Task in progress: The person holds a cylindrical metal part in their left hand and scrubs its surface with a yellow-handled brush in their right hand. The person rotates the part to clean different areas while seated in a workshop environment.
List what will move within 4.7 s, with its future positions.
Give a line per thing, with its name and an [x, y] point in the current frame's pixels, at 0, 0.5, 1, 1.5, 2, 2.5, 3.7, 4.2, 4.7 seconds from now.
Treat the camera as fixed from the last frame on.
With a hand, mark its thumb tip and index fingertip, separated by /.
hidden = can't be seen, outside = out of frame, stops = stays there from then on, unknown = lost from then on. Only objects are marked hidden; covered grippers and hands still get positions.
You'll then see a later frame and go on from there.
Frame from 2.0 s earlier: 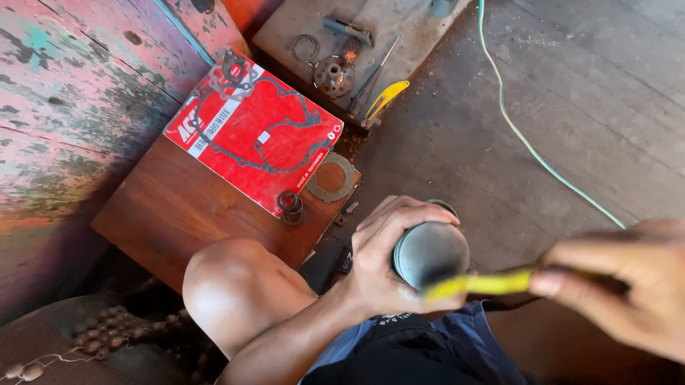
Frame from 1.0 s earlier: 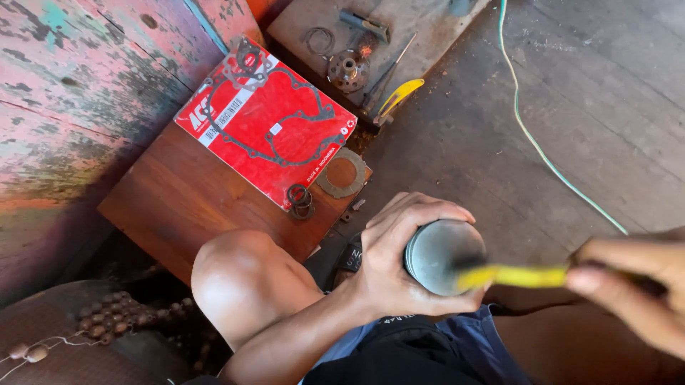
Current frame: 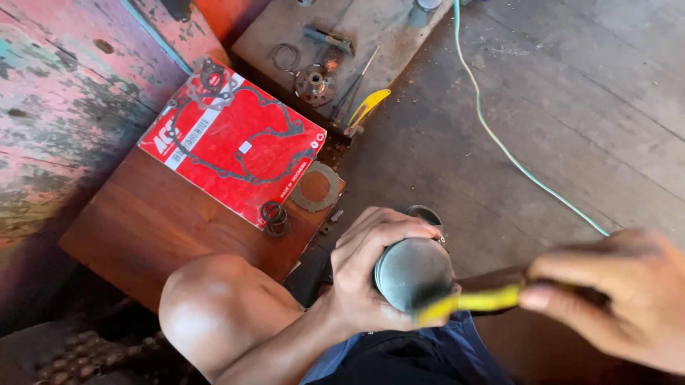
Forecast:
yellow-handled brush: [505, 296] [504, 291] [500, 271] [504, 271] [506, 250] [500, 255] [495, 280] [495, 283] [492, 290]
right hand: [522, 292]/[532, 297] [524, 286]/[541, 294] [517, 278]/[546, 290] [522, 281]/[549, 291] [528, 271]/[554, 287] [525, 273]/[557, 290] [520, 285]/[576, 298] [517, 290]/[562, 302] [522, 297]/[524, 295]

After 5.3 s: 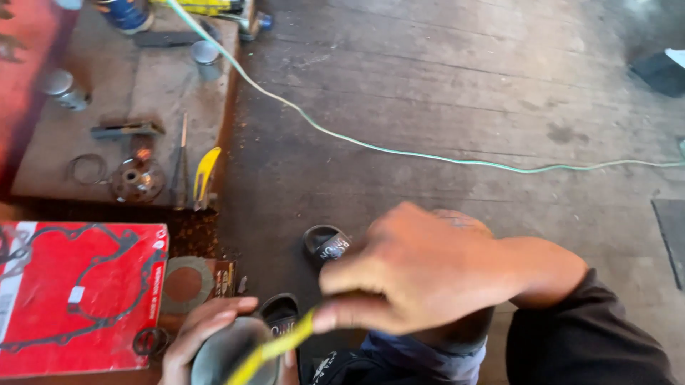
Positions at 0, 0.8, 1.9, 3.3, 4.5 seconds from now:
gray metal piston: [233, 355] hidden [214, 355] outside hidden
yellow-handled brush: [291, 339] [324, 342] [265, 325] outside outside
right hand: [319, 316]/[362, 295] [338, 334]/[340, 315] [292, 325]/[340, 291] outside outside

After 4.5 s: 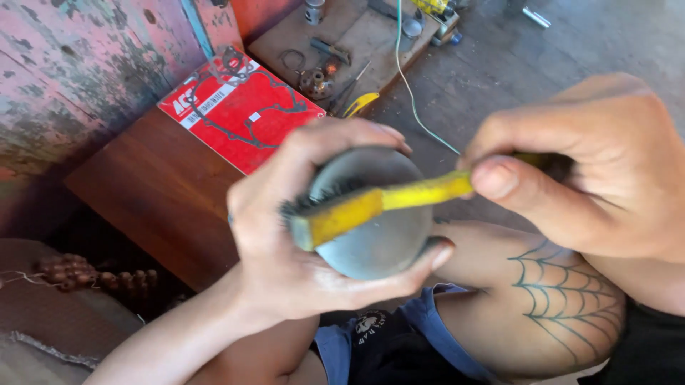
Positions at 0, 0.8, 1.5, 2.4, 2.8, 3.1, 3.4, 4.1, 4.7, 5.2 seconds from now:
gray metal piston: [370, 213] [357, 202] [365, 208] [370, 209] [371, 215] [368, 212] [367, 212] [372, 216] stops
yellow-handled brush: [433, 190] [470, 175] [483, 173] [494, 182] [496, 208] [503, 173] [503, 170] [501, 181] [494, 179] [501, 180]
left hand: [448, 253]/[381, 141] [418, 223]/[367, 153] [420, 226]/[374, 163] [424, 228]/[379, 164] [424, 228]/[378, 166] [424, 230]/[376, 164] [422, 229]/[374, 163] [421, 240]/[378, 172] [422, 239]/[383, 176] [424, 240]/[383, 176]
right hand: [475, 175]/[474, 194] [483, 165]/[478, 191] [501, 178]/[500, 199] [506, 175]/[502, 198] [509, 186]/[504, 203] [517, 166]/[510, 184] [518, 174]/[510, 190] [510, 182]/[507, 194] [510, 183]/[509, 202] [517, 173]/[512, 185]

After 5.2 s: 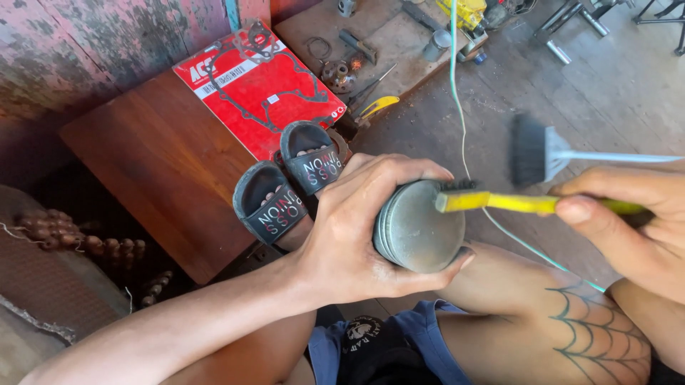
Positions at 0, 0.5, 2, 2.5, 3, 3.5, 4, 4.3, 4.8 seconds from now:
yellow-handled brush: [541, 204] [547, 213] [548, 213] [548, 216] [554, 191] [542, 218] [546, 225] [558, 207] [557, 213]
right hand: [562, 200]/[548, 212] [564, 221]/[549, 225] [569, 210]/[550, 218] [567, 214]/[545, 220] [572, 200]/[556, 201] [562, 216]/[541, 215] [569, 219]/[548, 209] [576, 218]/[560, 215] [575, 212]/[555, 210]

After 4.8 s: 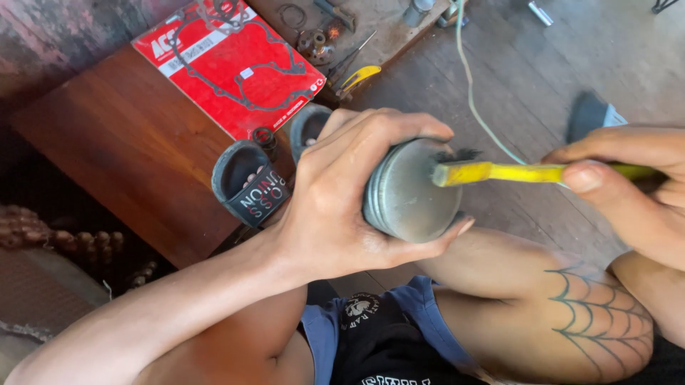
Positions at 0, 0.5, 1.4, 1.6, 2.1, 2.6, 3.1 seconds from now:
gray metal piston: [412, 190] [413, 192] [425, 208] [423, 209] [415, 199] [445, 172] [488, 117]
yellow-handled brush: [546, 173] [499, 180] [529, 201] [527, 202] [521, 188] [562, 204] [664, 123]
left hand: [471, 218]/[439, 139] [468, 214]/[442, 144] [487, 237]/[463, 160] [484, 234]/[462, 159] [469, 224]/[448, 148] [475, 199]/[471, 127] [504, 159]/[507, 70]
right hand: [564, 170]/[543, 171] [527, 178]/[525, 187] [561, 200]/[539, 194] [558, 201]/[536, 196] [546, 191]/[541, 189] [595, 208]/[587, 229] [676, 134]/[684, 169]

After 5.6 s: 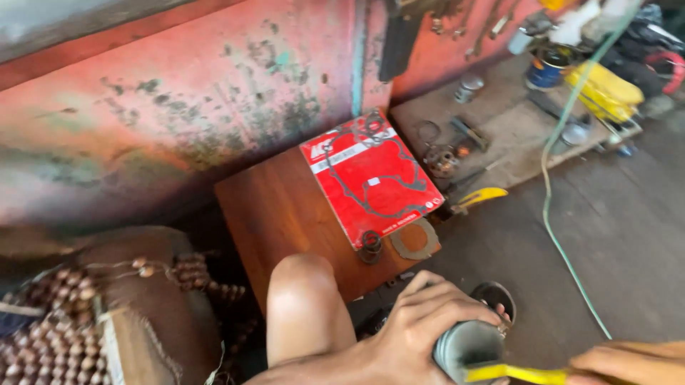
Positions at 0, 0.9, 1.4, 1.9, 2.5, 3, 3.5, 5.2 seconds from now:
gray metal piston: [469, 353] [479, 363] [468, 357] [466, 366] [479, 372] [497, 371] [497, 373] hidden
yellow-handled brush: [548, 376] hidden hidden [575, 358] outside outside [565, 377] [583, 384]
left hand: [504, 377]/[496, 320] outside/[502, 332] outside/[500, 336] outside/[490, 335] outside/[508, 341] outside/[517, 345] outside/[514, 346] unknown

